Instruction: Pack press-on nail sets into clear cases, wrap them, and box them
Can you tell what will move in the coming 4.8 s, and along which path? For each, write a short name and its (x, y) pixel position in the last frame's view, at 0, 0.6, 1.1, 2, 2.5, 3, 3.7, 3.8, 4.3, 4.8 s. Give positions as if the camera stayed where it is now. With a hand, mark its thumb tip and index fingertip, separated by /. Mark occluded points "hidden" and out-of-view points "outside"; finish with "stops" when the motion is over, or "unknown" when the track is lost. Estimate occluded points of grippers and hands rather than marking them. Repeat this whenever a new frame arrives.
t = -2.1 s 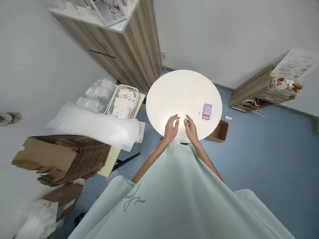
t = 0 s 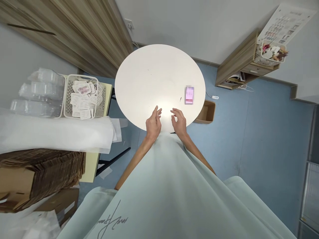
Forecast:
white card of dark press-on nails: hidden hidden hidden hidden (78, 115) (90, 108) (112, 106) (112, 104) (106, 103) (105, 103)
left hand: (158, 113)/(159, 105) (158, 119)/(160, 115) (121, 122)/(123, 110) (94, 118)/(88, 113) (87, 118)/(79, 109) (87, 114)/(90, 105) (101, 109)/(109, 105) (98, 110)/(109, 104) (96, 108)/(99, 98) (79, 99)/(113, 103)
right hand: (173, 115)/(169, 111) (178, 116)/(172, 114) (147, 114)/(144, 111) (80, 120)/(83, 119) (84, 118)/(87, 117) (87, 112)/(100, 110) (115, 103)/(121, 102) (113, 104)/(121, 99) (106, 102)/(115, 93) (105, 100)/(114, 93)

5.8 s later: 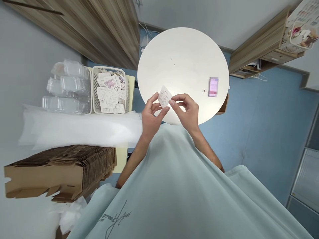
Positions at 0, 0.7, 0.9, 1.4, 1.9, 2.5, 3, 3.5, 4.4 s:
white card of dark press-on nails: (165, 98) (171, 101) (173, 102) (170, 99) (168, 98) (170, 99) (171, 101) (168, 102) (173, 102)
left hand: (169, 107)/(160, 93) (164, 104)/(160, 102) (166, 108)/(165, 100) (169, 109)/(171, 98) (170, 106)/(160, 93) (166, 103)/(162, 100) (162, 101)/(162, 99) (164, 100)/(158, 94) (166, 108)/(165, 106)
right hand: (170, 99)/(170, 100) (178, 93)/(178, 94) (180, 94)/(179, 96) (179, 94)/(177, 93) (175, 96)/(175, 98) (177, 96)/(176, 96) (180, 98)/(177, 99) (175, 106)/(177, 102) (183, 96)/(175, 97)

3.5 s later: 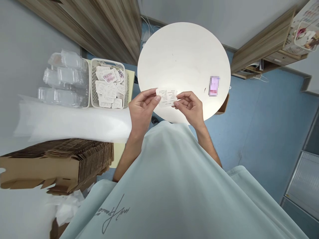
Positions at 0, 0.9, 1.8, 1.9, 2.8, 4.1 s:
white card of dark press-on nails: (167, 98) (171, 98) (175, 101) (177, 101) (175, 100) hidden
left hand: (162, 96)/(157, 90) (165, 104)/(163, 102) (170, 107)/(176, 100) (173, 106)/(176, 98) (170, 97)/(172, 103) (71, 93)/(63, 90)
right hand: (173, 102)/(176, 98) (182, 93)/(174, 93) (180, 97)/(174, 89) (182, 96)/(174, 87) (176, 98)/(174, 94) (107, 92)/(114, 89)

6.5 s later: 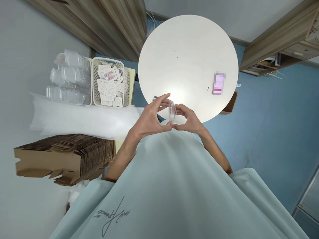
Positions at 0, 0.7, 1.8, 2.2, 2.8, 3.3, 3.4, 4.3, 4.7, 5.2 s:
white card of dark press-on nails: (155, 98) (155, 98) (156, 98) (157, 99) (165, 95) (166, 108) (166, 110) (160, 115) (160, 117) (157, 110)
clear hinged plastic case: (171, 113) (165, 103) (118, 108) (111, 110) (140, 103) (164, 104) (165, 105) (158, 108) (158, 109) (154, 110)
left hand: (173, 125)/(174, 95) (165, 103)/(167, 105) (108, 104)/(118, 105) (103, 106)/(114, 106) (137, 98)/(142, 97) (161, 97)/(165, 97) (162, 98)/(166, 98) (156, 101)/(162, 102) (158, 108)/(162, 104) (153, 98)/(160, 99)
right hand: (170, 126)/(168, 108) (161, 119)/(177, 91) (156, 103)/(160, 96) (161, 103)/(162, 99) (168, 95)/(174, 95) (172, 109)/(175, 104) (171, 110)/(173, 107) (172, 93)/(172, 91) (169, 89)/(169, 90) (166, 117)/(163, 115)

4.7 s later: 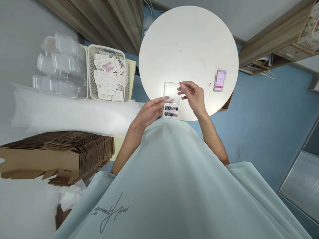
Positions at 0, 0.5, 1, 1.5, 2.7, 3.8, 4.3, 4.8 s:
white card of dark press-on nails: (171, 111) (169, 104) (170, 101) (167, 97) (159, 100) stops
clear hinged plastic case: (172, 103) (169, 104) (170, 101) (167, 97) (159, 100) stops
left hand: (167, 102)/(169, 98) (163, 91)/(168, 93) (166, 94)/(168, 89) (163, 103)/(159, 98) (154, 103)/(154, 100) (116, 123)/(119, 117) (115, 121)/(121, 118) (118, 120)/(117, 116)
right hand: (181, 82)/(177, 84) (176, 111)/(172, 110) (171, 106)/(174, 112) (167, 101)/(171, 108) (162, 105)/(161, 104) (108, 113)/(109, 113) (114, 113)/(114, 113) (120, 113)/(120, 113)

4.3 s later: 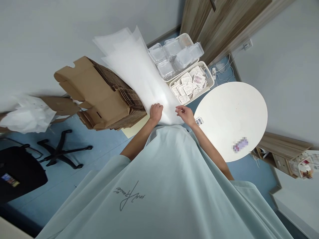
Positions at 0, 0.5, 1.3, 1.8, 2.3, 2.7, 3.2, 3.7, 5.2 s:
white card of dark press-on nails: (199, 121) (199, 121) (199, 121) (199, 121) (199, 121) (199, 121) (199, 121) (199, 121) (209, 133)
clear hinged plastic case: (199, 121) (199, 121) (199, 121) (199, 121) (199, 121) (199, 121) (199, 121) (199, 121) (209, 133)
white foam wrapping sheet: (141, 76) (144, 78) (154, 87) (191, 106) (214, 119) (220, 125) (222, 120) (221, 121) (225, 123)
left hand: (161, 109)/(164, 109) (163, 109)/(162, 105) (163, 106)/(165, 106) (215, 127)/(212, 125) (214, 124)/(206, 110) (219, 118)/(223, 116) (210, 127)/(212, 122) (208, 124)/(210, 121) (204, 134)/(209, 129)
right hand: (176, 110)/(175, 109) (180, 113)/(178, 113) (191, 122)/(188, 121) (220, 127)/(214, 124) (235, 141)/(230, 141) (222, 141)/(219, 143) (220, 136)/(218, 138) (218, 136)/(217, 138) (211, 145)/(209, 145)

